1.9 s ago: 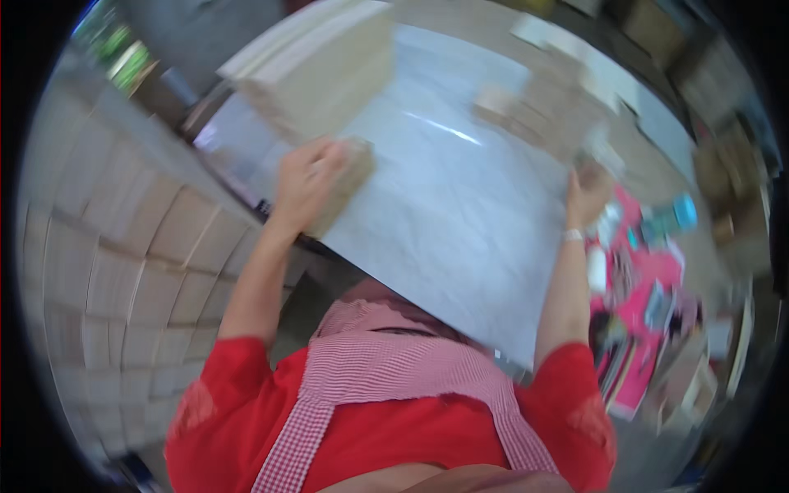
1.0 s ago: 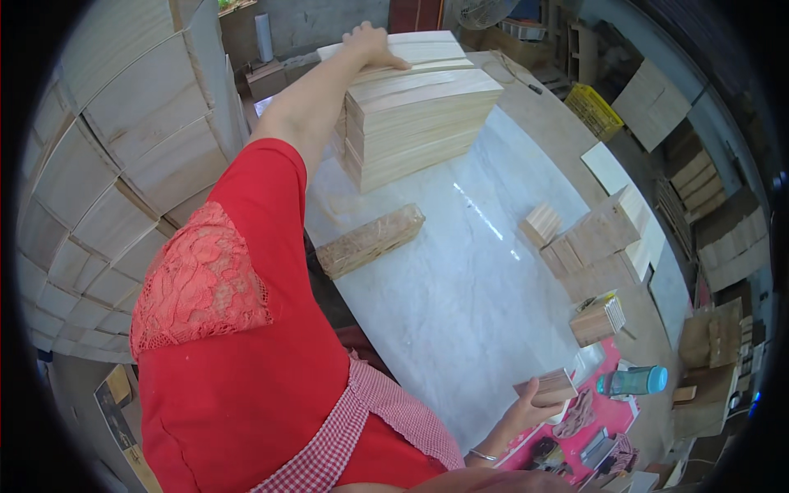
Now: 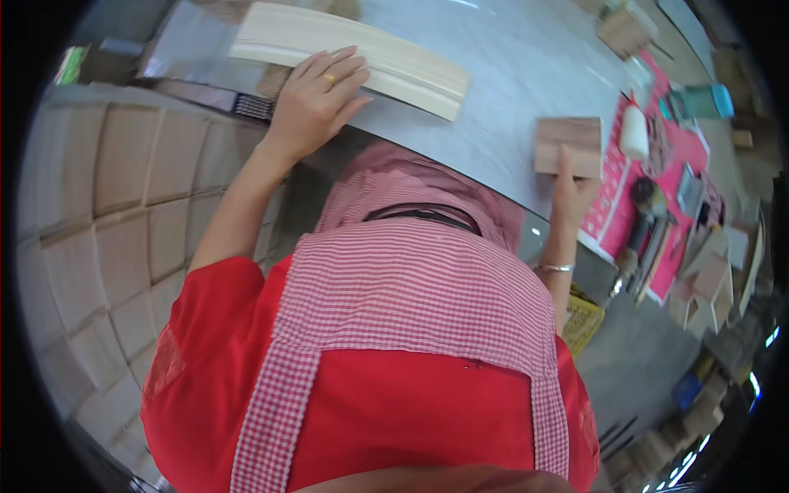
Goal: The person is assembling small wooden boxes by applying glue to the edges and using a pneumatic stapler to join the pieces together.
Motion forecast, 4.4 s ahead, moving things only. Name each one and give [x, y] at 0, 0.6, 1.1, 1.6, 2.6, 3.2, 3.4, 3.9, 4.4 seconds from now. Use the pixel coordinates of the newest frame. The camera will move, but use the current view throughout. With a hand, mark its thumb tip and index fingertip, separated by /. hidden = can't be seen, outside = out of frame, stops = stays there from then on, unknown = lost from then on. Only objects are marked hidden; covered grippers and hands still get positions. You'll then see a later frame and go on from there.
long pale wooden plank with dark streak: [354, 59] [368, 54] [407, 63] [440, 59] [447, 60] [446, 61] [448, 62] [436, 64] [388, 59]
small square wooden end piece: [567, 147] [525, 143] [519, 125] [500, 112] [498, 114] [505, 115] [512, 113] [502, 128] [491, 143]
left hand: [362, 100]/[366, 72] [441, 128]/[474, 67] [468, 131]/[501, 69] [483, 134]/[520, 74] [484, 136]/[521, 75] [480, 134]/[515, 72] [481, 133]/[517, 72] [485, 132]/[515, 72] [504, 135]/[526, 71]
right hand: [563, 150]/[565, 149] [526, 157]/[535, 124] [505, 143]/[534, 107] [476, 126]/[517, 91] [479, 127]/[514, 92] [472, 148]/[514, 95] [478, 174]/[511, 122] [593, 197]/[595, 191] [632, 230]/[657, 226]

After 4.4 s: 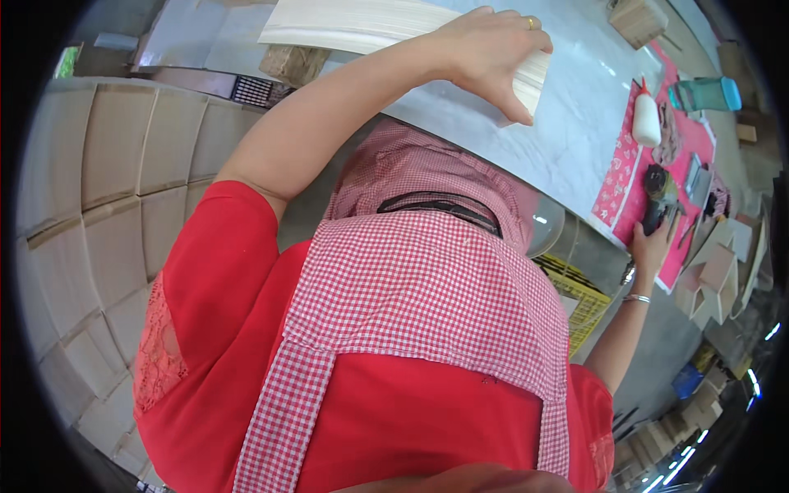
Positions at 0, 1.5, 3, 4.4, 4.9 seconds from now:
long pale wooden plank with dark streak: [407, 27] [405, 33] [419, 35] [455, 69] [451, 65]
small square wooden end piece: hidden hidden hidden [640, 40] [587, 171]
pneumatic stapler: [657, 197] [636, 130] [683, 146] [659, 212] [659, 212]
left hand: [520, 114]/[542, 50] [523, 117]/[539, 60] [491, 60]/[496, 7] [448, 141]/[453, 135] [528, 158]/[565, 109]
right hand: [640, 216]/[665, 213] [622, 177]/[638, 136] [669, 171]/[675, 163] [628, 37]/[658, 68] [575, 164]/[594, 163]

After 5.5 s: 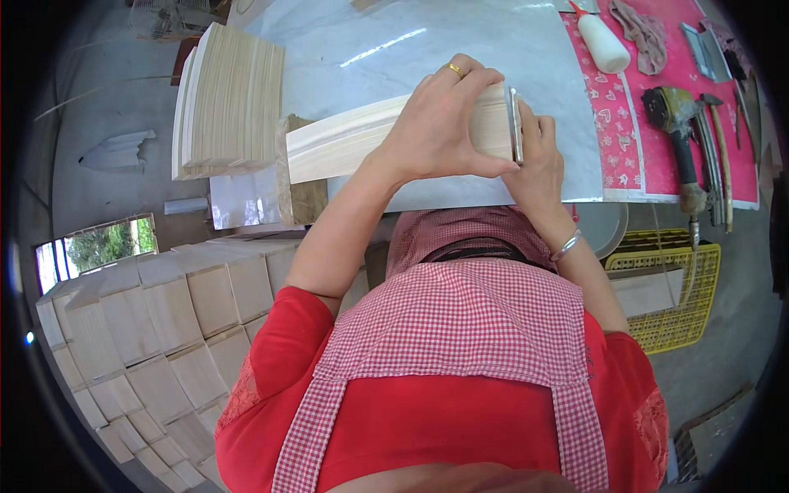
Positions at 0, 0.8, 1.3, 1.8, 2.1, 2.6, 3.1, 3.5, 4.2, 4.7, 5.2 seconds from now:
long pale wooden plank with dark streak: [392, 134] [399, 133] [400, 134] [398, 133] [399, 134] [400, 131] [402, 139] [403, 125] [407, 108] [412, 110] [408, 114]
small square wooden end piece: [517, 127] [515, 133] [517, 131] [517, 127] [517, 129] hidden hidden hidden [515, 154] stops
pneumatic stapler: [678, 131] [678, 131] [678, 131] [678, 131] [678, 131] [678, 131] [678, 131] [678, 131] [678, 109] [591, 146] [544, 148]
left hand: [502, 162]/[498, 80] [505, 163]/[504, 82] [507, 163]/[503, 83] [506, 164]/[502, 82] [500, 162]/[501, 82] [501, 156]/[502, 82] [501, 163]/[501, 92] [510, 149]/[506, 81] [523, 146]/[514, 79] [530, 144]/[515, 86] [523, 148]/[509, 86]
right hand: [505, 147]/[521, 100] [499, 150]/[518, 104] [499, 154]/[521, 99] [513, 198]/[527, 123] [516, 209]/[524, 150] [528, 195]/[528, 146] [642, 39]/[648, 42] [671, 107]/[693, 94] [688, 166]/[695, 146] [634, 185]/[638, 126] [617, 168]/[614, 123]

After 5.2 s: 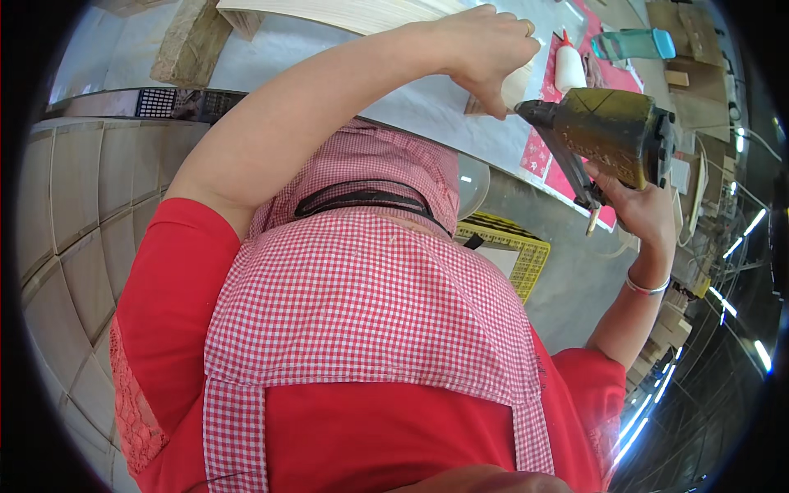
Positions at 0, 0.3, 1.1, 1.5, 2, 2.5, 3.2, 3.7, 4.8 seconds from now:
long pale wooden plank with dark streak: [380, 14] [382, 8] [381, 12] [395, 36] [396, 76] [406, 72] [356, 49] [351, 48] [399, 55]
small square wooden end piece: [243, 22] [243, 25] [242, 25] [251, 29] [260, 33] [283, 27] [314, 18] [315, 17] outside
small square wooden end piece: [475, 106] [474, 109] [472, 111] [497, 109] [525, 107] [528, 111] [542, 102] [541, 101] [517, 96]
pneumatic stapler: [604, 136] [625, 109] [621, 76] [640, 154] [607, 142] [634, 164] stops
white glue bottle with red nozzle: [568, 68] [568, 68] [568, 68] [568, 68] [568, 68] [595, 81] [413, 41] [405, 26] [610, 104]
left hand: [496, 107]/[512, 56] [488, 108]/[496, 49] [491, 116]/[497, 49] [442, 33]/[439, 6] [426, 122]/[432, 95] [431, 105]/[440, 56] [433, 84]/[434, 58] [437, 97]/[435, 66] [401, 88]/[418, 41]
right hand: [590, 166]/[596, 137] [601, 140]/[611, 119] [597, 115]/[604, 97] [606, 178]/[622, 161] [581, 134]/[608, 132] [588, 78]/[597, 82] [421, 44]/[459, 9] [406, 25]/outside [644, 126]/[629, 108]

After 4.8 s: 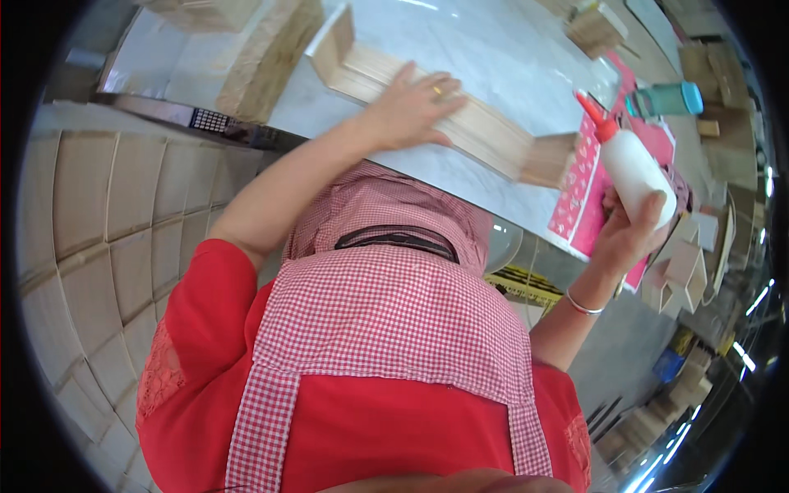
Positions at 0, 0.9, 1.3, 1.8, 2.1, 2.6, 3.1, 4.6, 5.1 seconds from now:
long pale wooden plank with dark streak: [444, 113] [422, 102] [424, 104] [426, 105] [415, 106] stops
small square wooden end piece: [330, 44] [313, 31] [315, 33] stops
small square wooden end piece: [549, 160] [530, 148] [530, 150] [529, 154] [540, 159] stops
white glue bottle with red nozzle: [634, 170] [611, 215] [619, 188] [620, 160] [598, 134] [604, 138] stops
left hand: [444, 143]/[462, 99] [425, 129]/[448, 85] unknown
right hand: [663, 192]/[653, 172] [620, 216]/[638, 203] [629, 190]/[643, 183] [616, 166]/[631, 174] [613, 125]/[619, 128] [537, 107]/[551, 100] [503, 101]/[512, 106] [430, 117]/[453, 89] [434, 124]/[453, 97]

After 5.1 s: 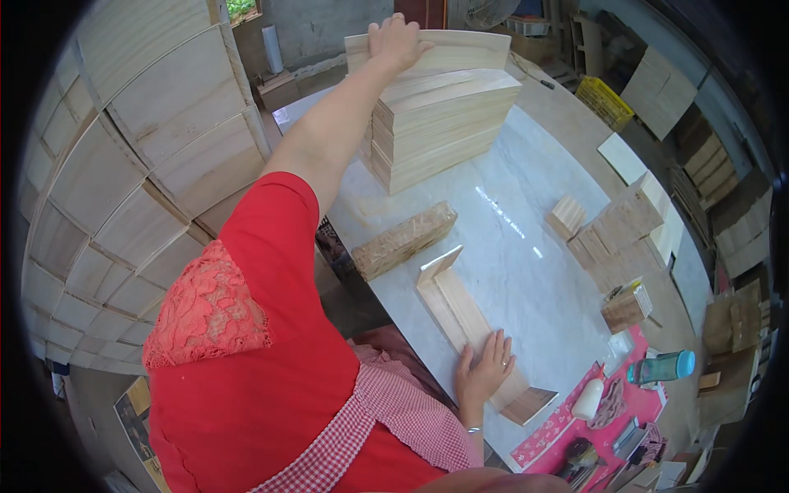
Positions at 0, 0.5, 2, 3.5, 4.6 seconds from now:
small square wooden end piece: [529, 405] [529, 405] [529, 405] [530, 387] [531, 388]
long pale wooden plank: [429, 51] [465, 63] [489, 335] [491, 330] [495, 332]
left hand: [431, 49]/[409, 30] [455, 67]/[446, 53] [509, 399]/[565, 369] [509, 397]/[555, 365] [506, 396]/[552, 363]
right hand: [470, 348]/[494, 335] [472, 343]/[498, 331] [536, 409]/[542, 385] [497, 402]/[543, 371] [490, 402]/[544, 375]

